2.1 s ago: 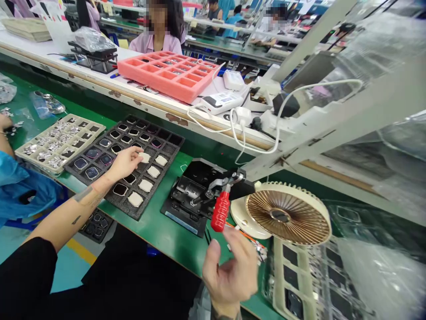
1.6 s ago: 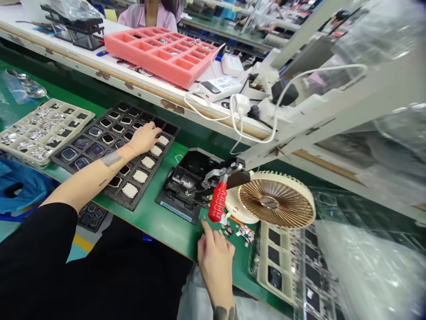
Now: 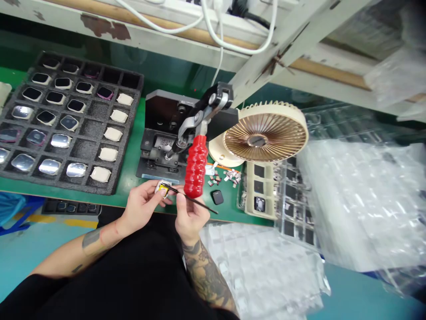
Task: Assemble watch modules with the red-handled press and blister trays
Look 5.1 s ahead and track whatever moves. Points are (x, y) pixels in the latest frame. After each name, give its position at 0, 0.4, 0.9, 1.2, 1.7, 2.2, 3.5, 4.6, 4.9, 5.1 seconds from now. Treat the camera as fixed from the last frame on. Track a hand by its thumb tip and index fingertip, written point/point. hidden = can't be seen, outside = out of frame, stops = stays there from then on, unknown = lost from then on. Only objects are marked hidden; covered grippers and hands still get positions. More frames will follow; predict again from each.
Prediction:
black tweezers: (191, 198) (208, 202) (228, 209) (237, 215) (219, 203) (207, 195) stops
watch module: (162, 188) (164, 187) (181, 190) (182, 189) (178, 194) (179, 195) (183, 202) stops
left hand: (168, 192)/(168, 188) (167, 188)/(167, 174) (173, 185)/(179, 176) (177, 185)/(179, 176) (177, 196)/(176, 181) (178, 197)/(178, 185) (182, 207)/(185, 201) stops
right hand: (179, 193)/(176, 191) (194, 198)/(195, 192) (215, 206)/(216, 200) (230, 214)/(224, 210) (301, 203)/(305, 195) (271, 205)/(265, 193) (316, 213)/(308, 208) unknown

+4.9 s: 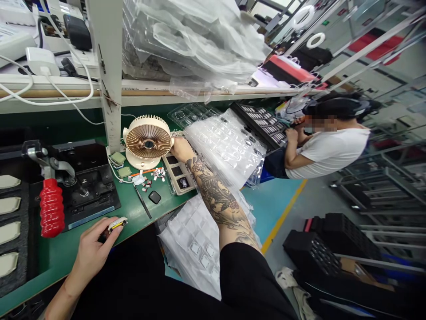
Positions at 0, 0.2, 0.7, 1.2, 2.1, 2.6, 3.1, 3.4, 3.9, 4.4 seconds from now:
watch module: (118, 224) (118, 225) (118, 222) (117, 225) (101, 221) (103, 219) (104, 218) (113, 218) (83, 223) (84, 223)
white watch back cover: hidden hidden hidden hidden hidden (222, 262) (219, 261) (196, 224) (86, 227) (84, 222)
left hand: (120, 228)/(120, 221) (120, 228)/(121, 221) (120, 224)/(122, 220) (122, 225)/(124, 222) (112, 224)/(106, 219) unknown
right hand: (170, 145)/(167, 145) (175, 146)/(170, 148) (173, 160)/(172, 159) (124, 216)/(121, 217) (130, 240)/(128, 222) (225, 259)/(222, 254) (226, 272)/(221, 256) (198, 231)/(197, 226) (98, 231)/(86, 220) (93, 225)/(89, 211)

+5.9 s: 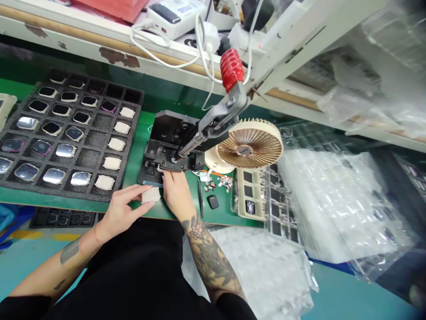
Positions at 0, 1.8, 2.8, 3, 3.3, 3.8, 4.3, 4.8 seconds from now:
red press handle: (232, 69) (211, 177) (189, 173) stops
black tweezers: (200, 197) hidden hidden (203, 188) (213, 207) (199, 209) (192, 206) (192, 209)
watch module: (81, 178) (81, 178) (83, 177) (89, 178) (169, 191) stops
left hand: (150, 203)/(153, 189) (127, 94)/(128, 90) (78, 186)/(84, 172) (93, 186)/(95, 170) (172, 193)/(172, 182) (171, 194)/(170, 183) (172, 194)/(171, 184) (172, 194)/(173, 187)
right hand: (166, 180)/(158, 169) (177, 170)/(193, 183) (200, 195)/(200, 182) (204, 200)/(196, 193) (205, 205)/(203, 195) (188, 202)/(183, 195) (183, 199)/(177, 193) (182, 204)/(177, 197)

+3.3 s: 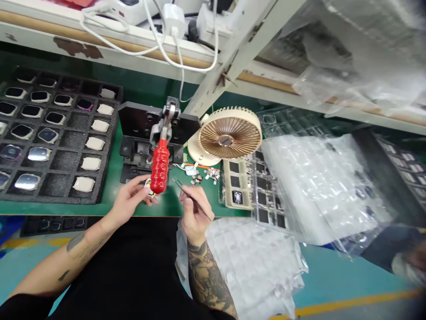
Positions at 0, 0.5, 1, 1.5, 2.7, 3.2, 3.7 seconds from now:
black tweezers: (193, 199) (179, 202) (173, 199) (171, 203) (334, 189) (178, 190) (177, 188)
watch module: (150, 187) (149, 187) (148, 188) (147, 189) (151, 190) (152, 191) (152, 195)
left hand: (152, 188)/(154, 178) (153, 189)/(153, 179) (153, 189)/(153, 179) (153, 190)/(155, 182) (153, 192)/(150, 182) (154, 193)/(150, 182) (154, 198)/(151, 186)
right hand: (185, 197)/(182, 188) (168, 197)/(163, 189) (164, 194)/(158, 188) (162, 199)/(156, 192) (330, 185)/(314, 182) (181, 192)/(174, 186) (309, 198)/(310, 191)

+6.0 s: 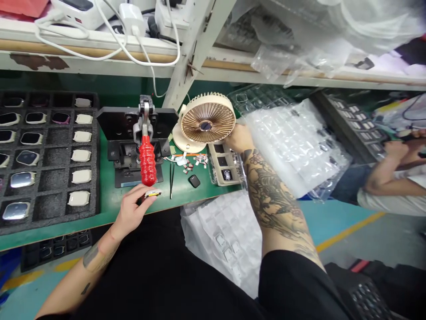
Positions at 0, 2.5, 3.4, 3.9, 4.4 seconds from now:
red press handle: (148, 162) (148, 162) (148, 162) (148, 162) (182, 120)
watch module: (153, 193) (157, 198) (130, 189) (132, 191) (125, 199)
white watch back cover: hidden (264, 246) (131, 187) (131, 190) (125, 198)
left hand: (154, 196)/(158, 192) (152, 196)/(148, 182) (135, 191)/(136, 180) (138, 195)/(140, 187) (142, 205)/(135, 195)
right hand: (226, 124)/(226, 133) (250, 243)/(250, 235) (142, 195)/(139, 183) (149, 190)/(144, 187) (161, 163)/(158, 97)

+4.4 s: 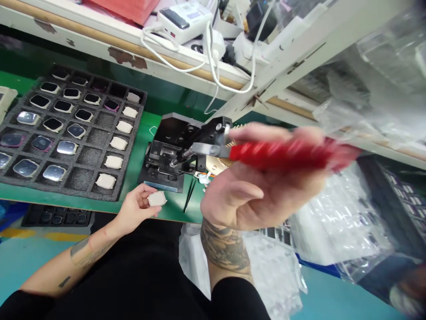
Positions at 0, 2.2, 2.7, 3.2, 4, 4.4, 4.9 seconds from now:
red press handle: (290, 155) (228, 77) (200, 174) (197, 178) stops
black tweezers: (189, 194) (189, 194) (189, 194) (190, 184) (212, 213) (202, 207) (209, 208)
watch module: (157, 199) (143, 173) hidden hidden hidden hidden hidden
watch module: (54, 172) hidden (54, 171) hidden hidden (170, 191) (170, 190)
white watch back cover: (157, 198) (143, 173) hidden hidden hidden hidden hidden
left hand: (163, 209)/(157, 196) (77, 182)/(82, 173) (52, 175)/(59, 165) unknown
right hand: (240, 185)/(273, 127) (266, 97)/(257, 52) (180, 172)/(197, 178) (188, 199)/(188, 186) (197, 204)/(198, 201) (187, 199)/(186, 196) (196, 203)/(196, 199)

